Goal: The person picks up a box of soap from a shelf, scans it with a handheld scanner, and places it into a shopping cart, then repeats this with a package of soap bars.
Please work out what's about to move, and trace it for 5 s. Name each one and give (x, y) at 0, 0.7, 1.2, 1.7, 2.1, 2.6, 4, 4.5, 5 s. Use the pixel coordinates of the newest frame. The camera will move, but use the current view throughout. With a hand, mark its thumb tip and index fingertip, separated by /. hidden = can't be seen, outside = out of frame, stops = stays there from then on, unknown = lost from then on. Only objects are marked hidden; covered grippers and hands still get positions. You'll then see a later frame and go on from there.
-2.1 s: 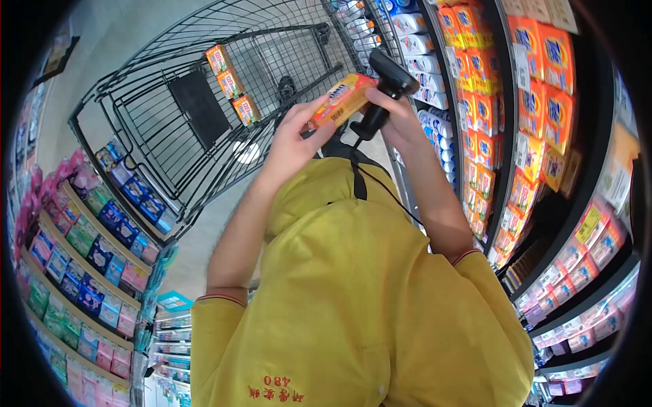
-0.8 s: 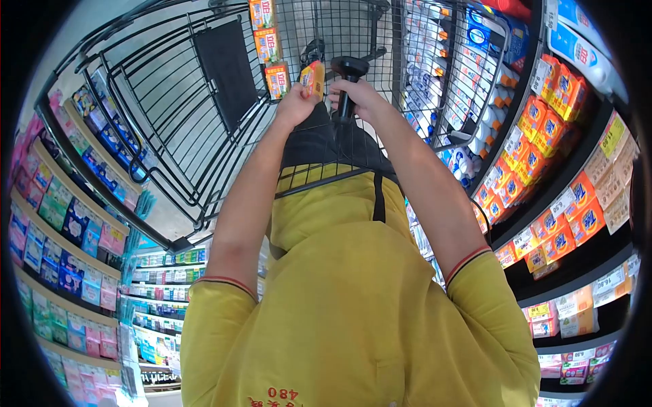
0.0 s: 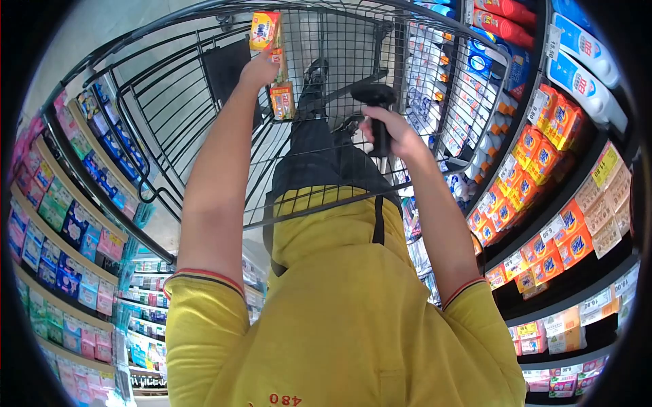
yellow-orange OMO soap pack: (265, 31) outside stops
orange Tide soap pack: (548, 267) (548, 267) (548, 267) (548, 267) (548, 267) (548, 266) (511, 297) (503, 292) (501, 276)
black handheld barcode scanner: (375, 103) (447, 145) (512, 240) (515, 307) (520, 294) (520, 293) (499, 303) (473, 334) (470, 333)
left hand: (277, 62)/(270, 51) (299, 151)/(279, 158) (311, 156)/(291, 145) (538, 278)/(550, 267) (546, 276)/(559, 263) (546, 270)/(561, 262) (531, 305)/(521, 285) (537, 309)/(519, 273) (534, 287)/(521, 266)
right hand: (369, 110)/(365, 120) (435, 155)/(432, 150) (498, 244)/(512, 232) (521, 295)/(533, 305) (522, 288)/(527, 290) (519, 287)/(527, 289) (481, 308)/(496, 304) (457, 343)/(473, 332) (454, 342)/(470, 332)

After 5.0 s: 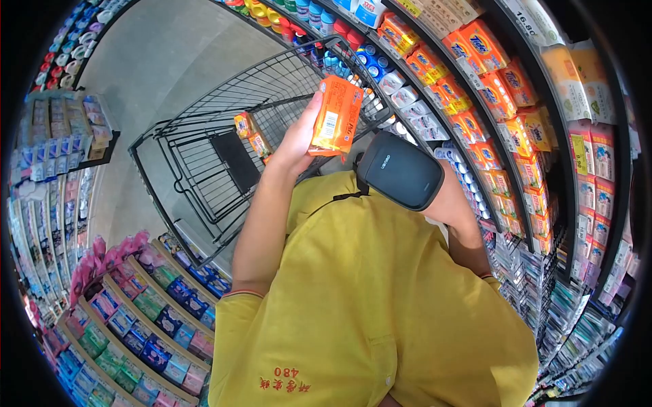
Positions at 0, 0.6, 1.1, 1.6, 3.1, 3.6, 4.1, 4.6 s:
orange Tide soap pack: (337, 117) (343, 127) (355, 134) (332, 137) (271, 148) (263, 148) (254, 146) (254, 140)
black handheld barcode scanner: (399, 171) (408, 115) (381, 111) (355, 100) (292, 134) (273, 134) (277, 136) (295, 119)
left hand: (318, 93)/(346, 101) (355, 142)/(346, 115) (352, 155)/(346, 117) (313, 141)/(318, 140) (269, 154)/(271, 158) (263, 156)/(266, 156) (255, 153)/(257, 152) (249, 150)/(247, 148)
right hand: (398, 193)/(404, 172) (393, 124)/(394, 125) (368, 120)/(369, 122) (347, 118)/(350, 115) (285, 141)/(286, 145) (267, 138)/(267, 144) (270, 140)/(272, 146) (293, 123)/(295, 129)

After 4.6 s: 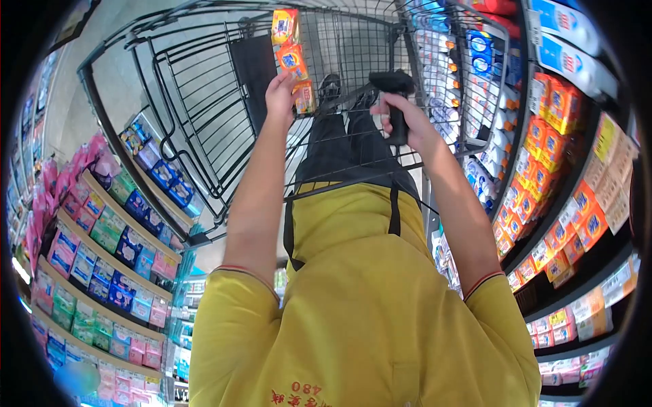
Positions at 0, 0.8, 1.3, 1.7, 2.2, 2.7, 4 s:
orange Tide soap pack: (592, 225) (592, 225) (592, 225) (592, 225) (597, 219) (595, 224) (561, 239)
black handheld barcode scanner: (392, 91) (461, 141) (553, 213) (572, 269) (579, 249) (577, 255) (564, 278)
left hand: (288, 80)/(284, 72) (312, 170)/(300, 172) (342, 156)/(336, 148) (567, 237)/(569, 224) (593, 236)/(590, 231) (597, 247)/(587, 244) (560, 286)/(580, 216)
right hand: (388, 97)/(384, 103) (447, 152)/(449, 148) (536, 219)/(548, 211) (567, 265)/(581, 265) (568, 248)/(583, 253) (571, 251)/(585, 255) (550, 288)/(569, 274)

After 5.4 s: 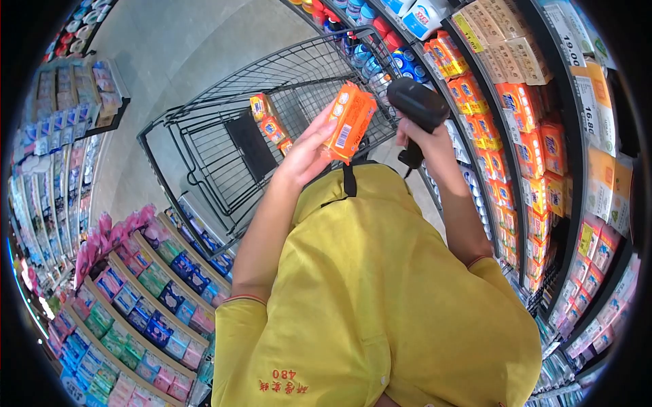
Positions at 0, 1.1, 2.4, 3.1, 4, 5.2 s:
orange Tide soap pack: (347, 122) (282, 140) (263, 135) (292, 118) stops
black handheld barcode scanner: (418, 110) (321, 120) (304, 133) (378, 119) (371, 90) (528, 107)
black wire shopping cart: (267, 134) (267, 134) (267, 134) (244, 132) (244, 104) (267, 85)
left hand: (335, 121)/(344, 99) (308, 150)/(297, 149) (292, 156)/(286, 158) (271, 186)/(272, 193) (257, 168)/(255, 163) (511, 48)/(513, 37)
right hand: (403, 125)/(401, 117) (311, 131)/(314, 131) (296, 139)/(298, 143) (370, 130)/(374, 131) (363, 105)/(365, 98) (506, 105)/(520, 95)

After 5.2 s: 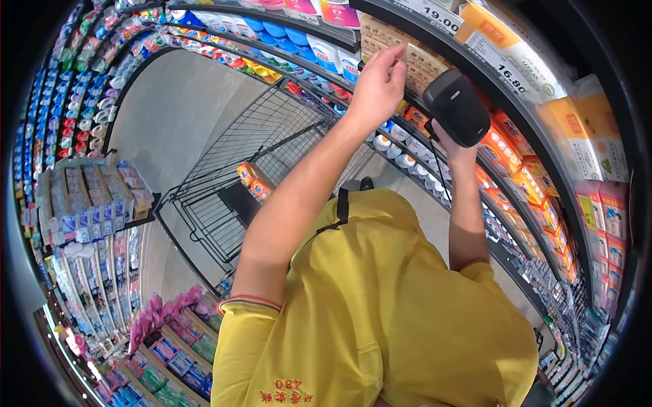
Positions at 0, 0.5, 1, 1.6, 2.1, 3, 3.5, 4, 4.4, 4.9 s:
beige multipack of soap bars: (423, 69) (420, 63) (428, 71) (417, 113) (335, 159) (305, 182) (296, 190) (296, 192) (297, 194) (302, 195)
black handheld barcode scanner: (457, 108) (448, 103) (433, 123) (503, 191) (394, 128) (333, 143) (358, 159) stops
left hand: (401, 64)/(402, 48) (404, 73)/(404, 50) (411, 50)/(396, 55) (387, 145)/(401, 123) (341, 206)/(328, 158) (248, 162)/(299, 138) (245, 179)/(285, 154) (247, 180)/(288, 156) (248, 181)/(291, 159) (259, 188)/(302, 167)
right hand: (434, 120)/(443, 101) (420, 113)/(438, 86) (405, 122)/(447, 84) (473, 173)/(486, 152) (371, 150)/(373, 125) (324, 174)/(316, 148) (359, 188)/(355, 178) (357, 184)/(356, 182) stops

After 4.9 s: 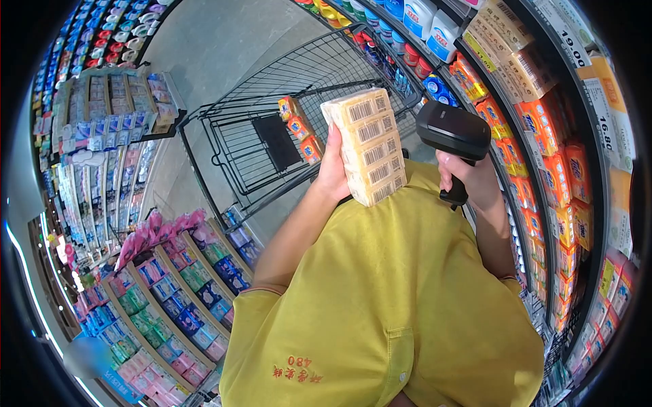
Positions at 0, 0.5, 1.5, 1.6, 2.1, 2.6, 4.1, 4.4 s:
beige multipack of soap bars: (367, 147) (363, 143) (359, 138) (359, 138) (359, 139) hidden hidden (353, 135)
black handheld barcode scanner: (453, 133) (443, 138) (441, 128) (442, 128) (442, 130) (432, 134) (428, 135) (421, 137)
right hand: (441, 156)/(440, 157) (435, 163)/(432, 159) (433, 150)/(431, 151) (434, 151)/(431, 150) (434, 153)/(430, 151) (427, 156)/(427, 159) (424, 158)/(426, 162) (419, 161)/(420, 160)

